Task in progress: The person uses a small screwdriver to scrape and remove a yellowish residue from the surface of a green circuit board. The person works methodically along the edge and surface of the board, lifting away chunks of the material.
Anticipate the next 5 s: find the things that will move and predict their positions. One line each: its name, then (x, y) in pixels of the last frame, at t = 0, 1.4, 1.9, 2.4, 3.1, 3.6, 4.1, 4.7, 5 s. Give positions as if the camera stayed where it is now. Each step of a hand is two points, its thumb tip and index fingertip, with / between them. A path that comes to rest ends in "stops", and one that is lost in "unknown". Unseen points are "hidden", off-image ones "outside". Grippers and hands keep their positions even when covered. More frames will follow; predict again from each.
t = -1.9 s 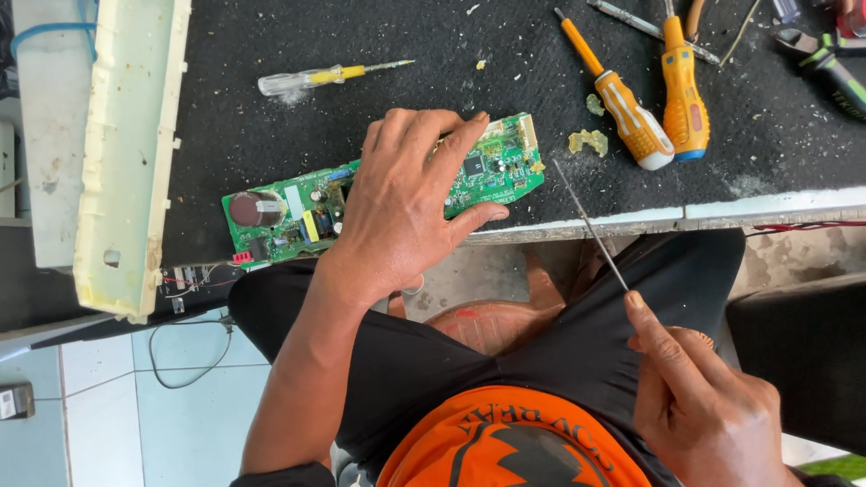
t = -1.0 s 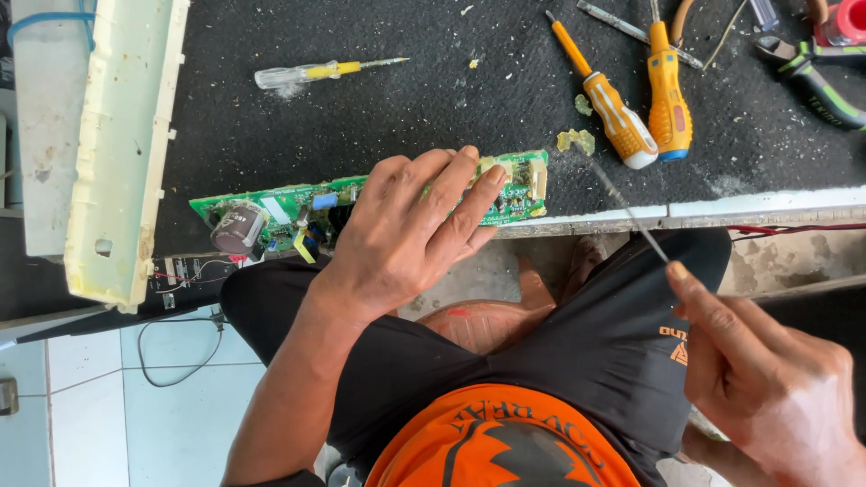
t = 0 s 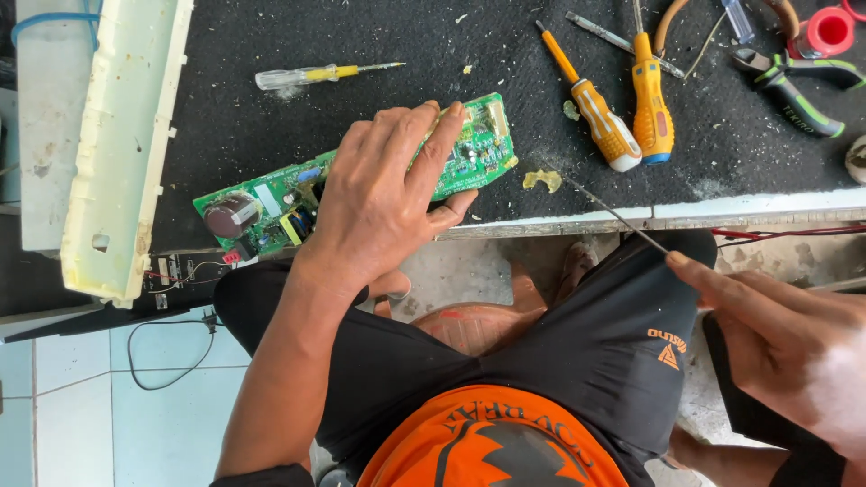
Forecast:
green circuit board: (359, 183) (329, 177) (367, 124) (370, 129) (361, 132) stops
long thin metal screwdriver: (668, 253) (591, 190) (613, 272) (558, 309) (551, 306) (547, 303) (549, 301) (532, 306) (525, 308)
left hand: (476, 181)/(456, 111) (443, 143)/(491, 109) (424, 221)/(497, 158) (424, 218)/(489, 164) (459, 245)/(471, 134) (484, 229)/(468, 138) stops
right hand: (653, 425)/(671, 253) (594, 240)/(602, 196) (628, 324)/(624, 290) (592, 361)/(568, 317) (581, 351)/(559, 312) (580, 350)/(557, 308) (565, 392)/(561, 310) (556, 353)/(541, 312) (544, 357)/(536, 315)

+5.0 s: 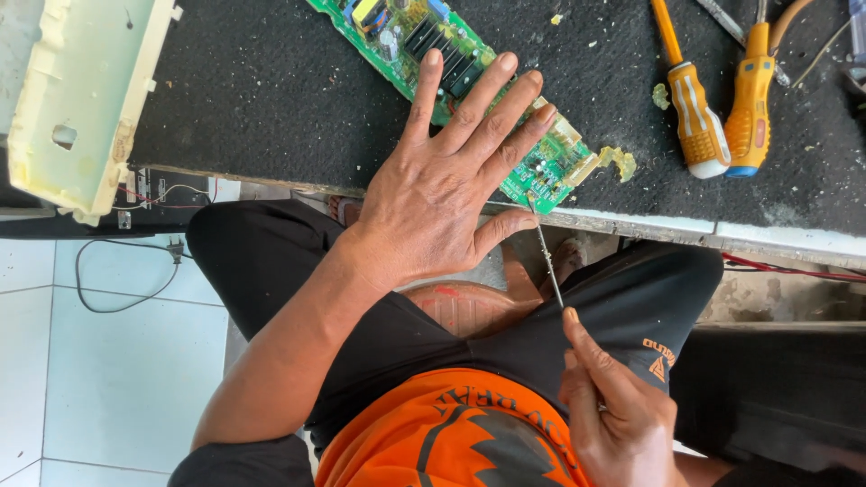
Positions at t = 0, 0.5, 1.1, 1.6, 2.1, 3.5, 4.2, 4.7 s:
long thin metal screwdriver: (564, 310) (553, 307) (571, 305) (584, 293) (592, 283) (607, 303) (594, 308) (594, 309)
left hand: (548, 217)/(558, 104) (547, 217)/(557, 105) (546, 214)/(555, 105) (546, 202)/(560, 107) (549, 203)/(535, 168) (537, 226)/(552, 216) (550, 143)/(548, 179) (558, 156)/(558, 176)
right hand: (575, 365)/(576, 320) (560, 361)/(564, 324) (586, 361)/(582, 314) (608, 346)/(595, 304) (625, 328)/(605, 294) (647, 364)/(621, 314) (621, 369)/(607, 316) (617, 370)/(607, 318)

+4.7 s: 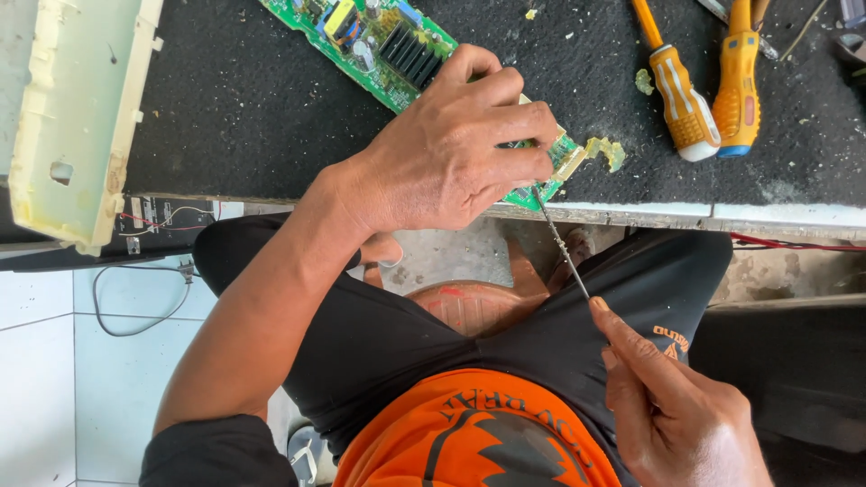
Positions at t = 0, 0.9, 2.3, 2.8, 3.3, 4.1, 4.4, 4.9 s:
long thin metal screwdriver: (591, 300) (587, 300) (581, 291) (587, 291) (585, 286) (587, 283) stops
right hand: (619, 361)/(605, 309) (616, 361)/(599, 303) (603, 352)/(597, 303) (604, 343)/(595, 293) (611, 332)/(599, 296) (608, 327)/(599, 291) (617, 319)/(595, 285) (629, 322)/(596, 284)

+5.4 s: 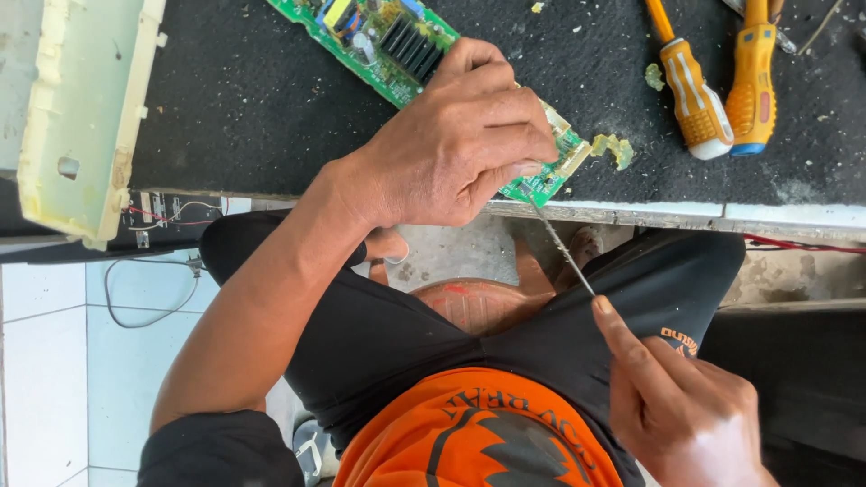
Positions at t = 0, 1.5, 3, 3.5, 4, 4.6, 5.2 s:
long thin metal screwdriver: (595, 298) (612, 295) (613, 298) (608, 301) (607, 299) (604, 292) (613, 287)
left hand: (532, 150)/(558, 155) (544, 197)/(542, 181) (533, 179)/(554, 176) (540, 186)/(553, 178) (535, 181)/(552, 179) (541, 186)/(551, 181) (543, 188)/(552, 181)
right hand: (640, 346)/(600, 305) (633, 344)/(622, 308) (641, 369)/(623, 307) (628, 363)/(623, 309) (633, 364)/(618, 308) (624, 342)/(611, 301) (650, 330)/(622, 293)

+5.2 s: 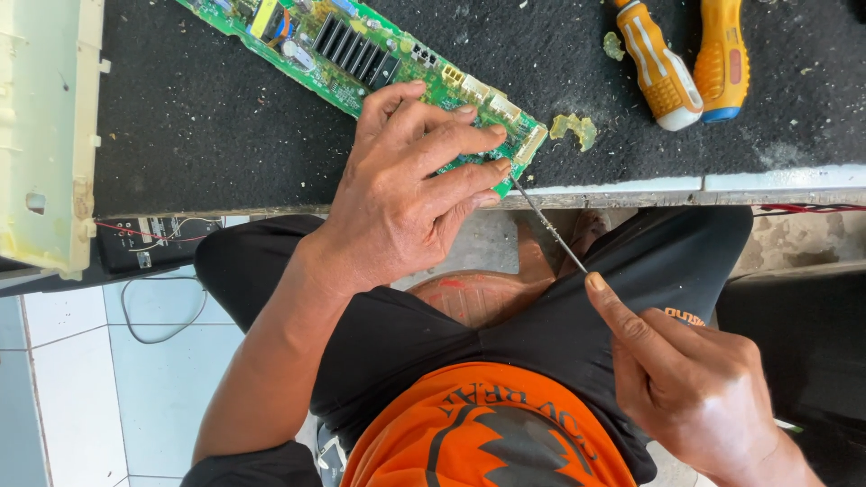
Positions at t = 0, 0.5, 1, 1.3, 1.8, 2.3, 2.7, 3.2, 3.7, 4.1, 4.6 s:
long thin metal screwdriver: (587, 275) (585, 275) (583, 272) (586, 271) (588, 271) (589, 268) (590, 267) (582, 260) (583, 274) (598, 258) (594, 274)
right hand: (630, 317)/(595, 281) (620, 314)/(591, 281) (624, 314)/(590, 278) (630, 310)/(595, 277) (634, 313)/(597, 276) (641, 308)/(599, 273) (643, 311)/(598, 273) (612, 306)/(594, 264) (614, 319)/(595, 281) (646, 298)/(604, 262) (629, 316)/(607, 279)

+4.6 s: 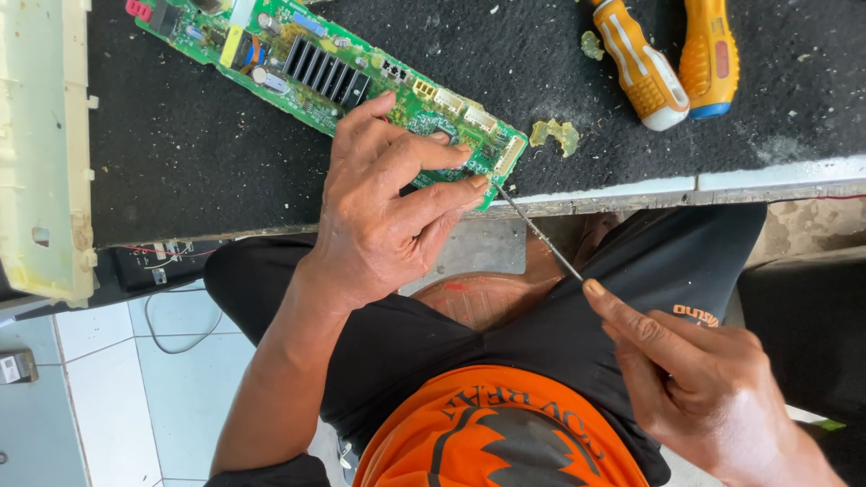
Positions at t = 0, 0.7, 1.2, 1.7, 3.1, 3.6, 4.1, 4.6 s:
long thin metal screwdriver: (585, 283) (571, 286) (574, 281) (575, 284) (648, 389) (653, 353) (626, 300) (621, 300)
left hand: (470, 185)/(482, 188) (472, 185)/(483, 185) (470, 181)/(483, 185) (473, 182)/(483, 187) (530, 314)/(538, 299) (544, 295)/(504, 258) (446, 187)/(463, 175) (447, 191)/(470, 177)
right hand: (623, 325)/(596, 289) (606, 339)/(584, 296) (608, 326)/(584, 280) (610, 326)/(585, 281) (720, 383)/(618, 349) (592, 326)/(585, 333) (610, 261)/(607, 291) (595, 262)/(586, 283)

